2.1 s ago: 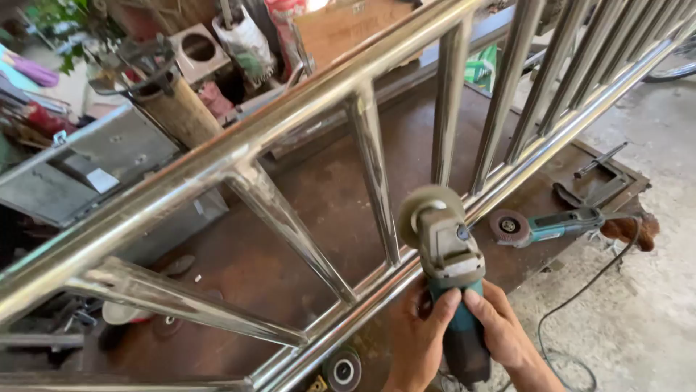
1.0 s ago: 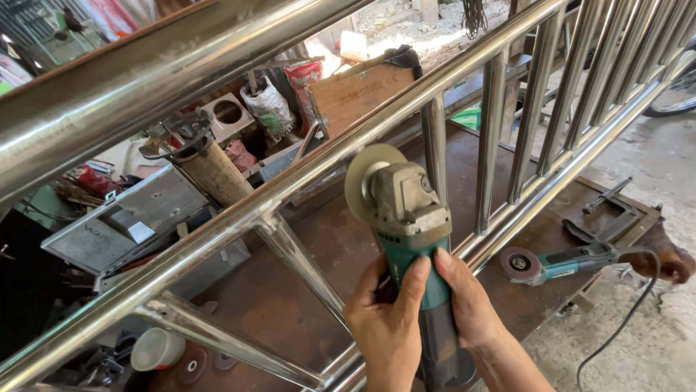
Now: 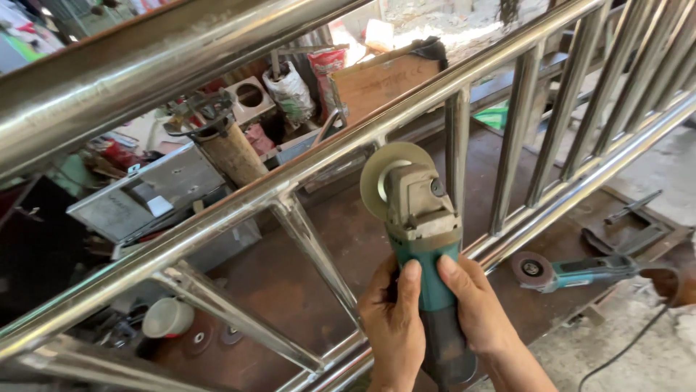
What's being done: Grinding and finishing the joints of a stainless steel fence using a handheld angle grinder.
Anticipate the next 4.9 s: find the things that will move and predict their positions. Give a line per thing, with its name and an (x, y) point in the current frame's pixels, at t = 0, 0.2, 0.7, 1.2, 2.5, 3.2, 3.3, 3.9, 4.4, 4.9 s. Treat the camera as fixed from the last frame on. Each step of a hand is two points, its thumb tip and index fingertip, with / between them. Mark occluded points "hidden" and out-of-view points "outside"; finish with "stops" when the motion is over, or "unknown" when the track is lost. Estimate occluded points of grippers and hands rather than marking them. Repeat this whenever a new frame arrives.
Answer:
teal angle grinder with tan disc: (425, 250) (429, 254) (426, 252) (422, 250) (412, 260) (442, 248) (446, 246) (457, 192) (459, 193) (470, 200)
left hand: (414, 269)/(416, 253) (409, 270)/(420, 253) (399, 273)/(405, 246) (391, 266)/(404, 242) (381, 275)/(394, 255) (467, 265)/(441, 252) (467, 263)/(442, 246) (483, 214)/(463, 204) (484, 216)/(465, 203) (497, 218)/(470, 209)
right hand: (446, 262)/(420, 269) (448, 268)/(425, 272) (453, 267)/(430, 263) (444, 267)/(425, 267) (447, 268)/(428, 267) (471, 236)/(429, 248) (471, 232)/(430, 248) (465, 238)/(476, 208) (467, 233)/(479, 204) (478, 231)/(481, 216)

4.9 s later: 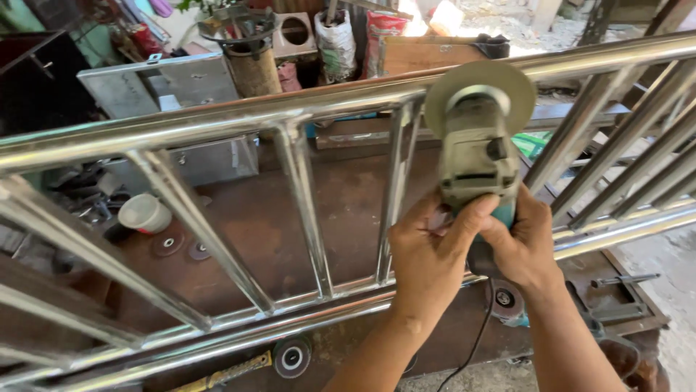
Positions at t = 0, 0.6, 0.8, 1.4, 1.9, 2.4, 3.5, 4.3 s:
teal angle grinder with tan disc: (480, 183) (418, 228) (404, 242) (363, 263) (320, 234) (380, 229) (399, 219) (403, 226)
left hand: (499, 205)/(476, 190) (410, 253)/(409, 228) (385, 273)/(380, 248) (348, 287)/(349, 260) (309, 259)/(308, 242) (362, 241)/(370, 233) (410, 234)/(398, 214) (400, 251)/(388, 230)
right hand: (473, 217)/(481, 208) (435, 257)/(420, 243) (425, 272)/(411, 255) (388, 281)/(369, 272) (344, 247)/(320, 253) (389, 243)/(369, 236) (420, 228)/(384, 238) (430, 229)/(387, 245)

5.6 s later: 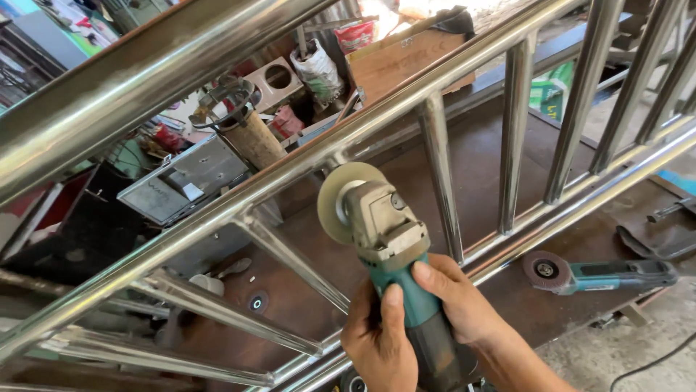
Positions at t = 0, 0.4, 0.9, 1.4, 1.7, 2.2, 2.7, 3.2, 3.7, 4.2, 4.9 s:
teal angle grinder with tan disc: (399, 266) (408, 270) (412, 272) (414, 274) (417, 275) (412, 277) (404, 278) (416, 267) (421, 242) (439, 224) (437, 223)
left hand: (395, 294)/(389, 272) (411, 293)/(397, 273) (416, 292)/(393, 272) (428, 289)/(395, 267) (421, 296)/(393, 272) (414, 301)/(388, 276) (405, 306)/(389, 279) (429, 295)/(403, 267) (440, 265)/(412, 251) (466, 237)/(437, 224) (459, 238)/(438, 228)
right hand: (418, 269)/(393, 275) (427, 271)/(402, 281) (430, 266)/(401, 277) (435, 269)/(412, 278) (438, 267)/(403, 282) (428, 271)/(397, 280) (426, 279)/(400, 279) (446, 267)/(418, 271) (445, 221)/(420, 236) (459, 205)/(438, 228) (457, 202)/(428, 225)

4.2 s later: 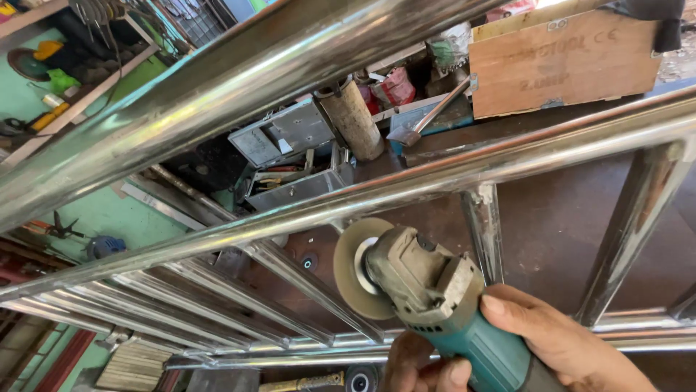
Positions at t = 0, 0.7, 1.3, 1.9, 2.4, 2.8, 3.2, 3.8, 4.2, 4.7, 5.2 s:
teal angle grinder with tan disc: (450, 320) (446, 319) (430, 339) (425, 350) (427, 358) (381, 376) (351, 365) (285, 322) (277, 343) (284, 348) (299, 337)
left hand: (460, 370)/(440, 325) (446, 369)/(432, 336) (414, 391)/(396, 357) outside/(383, 364) outside/(383, 359) (349, 379)/(385, 378) outside/(329, 338) (277, 384)/(261, 327) outside/(217, 352) outside/(208, 367) outside/(224, 346)
right hand: (494, 307)/(462, 310) (492, 301)/(451, 301) (484, 330)/(460, 314) (486, 351)/(461, 324) (481, 373)/(478, 346) outside/(391, 348) outside/(387, 356) (304, 359)/(255, 330) (314, 368)/(232, 360) (334, 357)/(243, 357) (349, 358)/(264, 341)

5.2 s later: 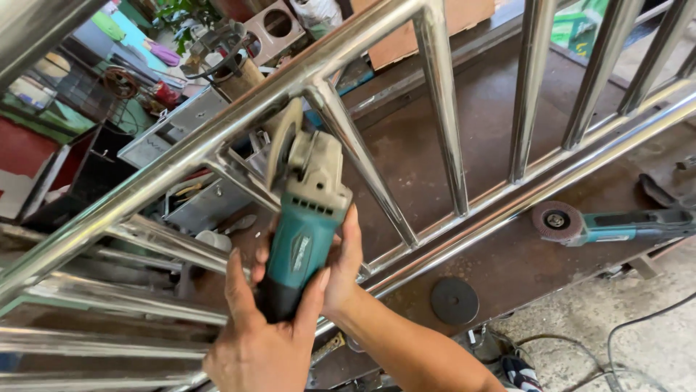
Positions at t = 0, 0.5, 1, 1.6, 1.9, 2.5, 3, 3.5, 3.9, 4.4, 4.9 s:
teal angle grinder with tan disc: (306, 213) (346, 235) (314, 217) (353, 222) (327, 240) (331, 239) (326, 235) (351, 240) (346, 240) (330, 243) (353, 244)
left hand: (323, 281)/(229, 260) (337, 263)/(345, 241) (300, 241)/(326, 220) (326, 243)/(357, 215) (313, 266)/(306, 235) (327, 264)/(310, 237) (324, 260)/(307, 234) (329, 271)/(340, 243) (321, 273)/(326, 238) (315, 270)/(307, 243) (311, 275)/(306, 245)
right hand: (358, 207)/(273, 228) (323, 252)/(334, 215) (289, 232)/(315, 208) (340, 236)/(360, 199) (338, 258)/(337, 237) (343, 249)/(333, 241) (336, 245)/(323, 237) (383, 251)/(369, 226) (370, 257)/(364, 217) (340, 256)/(333, 233) (399, 255)/(399, 229)

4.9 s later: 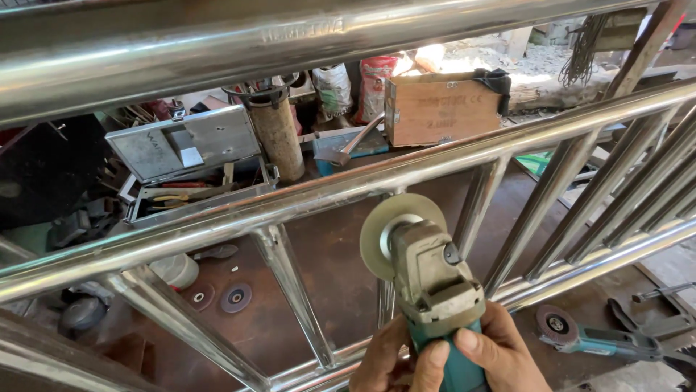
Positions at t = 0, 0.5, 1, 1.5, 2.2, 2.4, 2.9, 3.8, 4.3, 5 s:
teal angle grinder with tan disc: (442, 320) (439, 322) (446, 310) (452, 302) (464, 273) (467, 273) (466, 300) (481, 287) (486, 265) (477, 328)
left hand: (441, 356)/(424, 318) (451, 354)/(448, 317) (473, 334)/(455, 302) (484, 325)/(446, 309) (506, 291)/(477, 278) (510, 294)/(478, 277) (489, 324)/(458, 299) (476, 345)/(472, 312) (493, 320)/(491, 296) (463, 381)/(461, 352)
right hand: (471, 338)/(459, 308) (473, 334)/(449, 310) (472, 314)/(435, 287) (475, 296)/(442, 287) (476, 260)/(442, 272) (479, 259)/(436, 270) (490, 299)/(447, 286) (482, 318)/(512, 277) (492, 302)/(514, 249) (476, 376)/(483, 326)

